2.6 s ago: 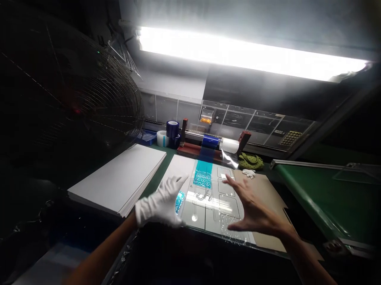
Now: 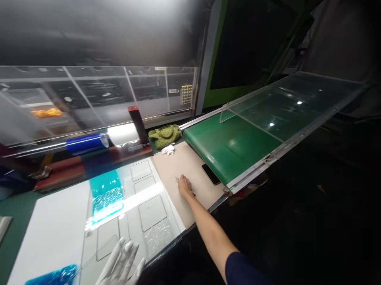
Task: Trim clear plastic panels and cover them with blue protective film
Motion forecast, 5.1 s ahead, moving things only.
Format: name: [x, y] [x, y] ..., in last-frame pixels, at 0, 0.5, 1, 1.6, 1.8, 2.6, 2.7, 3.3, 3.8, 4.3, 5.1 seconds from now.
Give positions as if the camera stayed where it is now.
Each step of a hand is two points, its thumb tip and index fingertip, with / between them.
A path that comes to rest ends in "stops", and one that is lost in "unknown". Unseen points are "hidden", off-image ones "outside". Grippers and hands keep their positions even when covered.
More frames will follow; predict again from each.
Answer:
clear plastic panel: hidden outside hidden hidden hidden hidden hidden hidden outside [147, 261] [148, 214]
slim metal trimming knife: [163, 243] outside outside hidden hidden outside outside outside [192, 197] [189, 197] [189, 197]

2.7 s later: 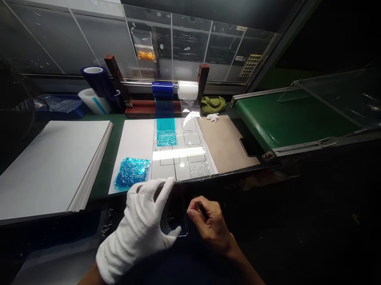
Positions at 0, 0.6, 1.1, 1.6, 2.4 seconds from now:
clear plastic panel: [175, 210] [136, 182] [188, 182] [206, 166] [197, 151]
slim metal trimming knife: [201, 212] [231, 194] [232, 153] stops
left hand: [174, 217]/[170, 178] [153, 192]/[131, 160] [177, 170]/[198, 172] [193, 160]/[212, 159] [181, 181]/[195, 174]
right hand: [191, 211]/[193, 216] [227, 197]/[226, 190] [228, 151]/[224, 148] [210, 180]/[205, 151] [198, 155]/[195, 140]

